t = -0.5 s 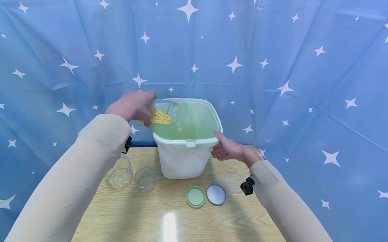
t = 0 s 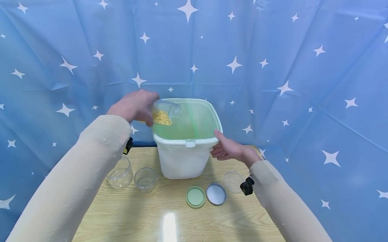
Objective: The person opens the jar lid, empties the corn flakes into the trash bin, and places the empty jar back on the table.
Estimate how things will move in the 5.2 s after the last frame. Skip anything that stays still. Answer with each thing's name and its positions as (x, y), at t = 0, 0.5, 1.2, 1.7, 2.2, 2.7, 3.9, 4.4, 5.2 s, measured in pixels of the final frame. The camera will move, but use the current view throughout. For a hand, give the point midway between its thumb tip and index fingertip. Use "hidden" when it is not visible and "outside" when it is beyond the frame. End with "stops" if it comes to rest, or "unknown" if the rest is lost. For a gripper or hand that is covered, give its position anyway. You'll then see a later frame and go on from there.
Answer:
clear jar: (161, 112) (164, 113) (165, 114) (166, 113) (165, 113) (166, 114) (169, 114) stops
yellow corn flakes: (161, 119) (166, 120) (165, 120) (165, 121) (166, 122) (167, 122) (169, 124) hidden hidden

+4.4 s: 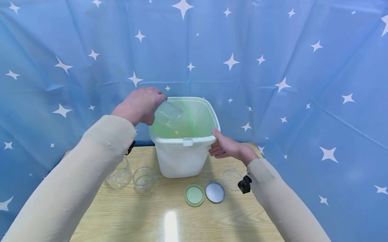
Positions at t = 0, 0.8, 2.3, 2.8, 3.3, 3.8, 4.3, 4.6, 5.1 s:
clear jar: (166, 113) (165, 113) (146, 112) (127, 112) (99, 124) (78, 146) (80, 167) (84, 174) (88, 177)
left hand: (161, 110) (162, 111) (145, 115) (126, 115) (103, 126) (84, 147) (85, 172) (90, 176) (94, 180)

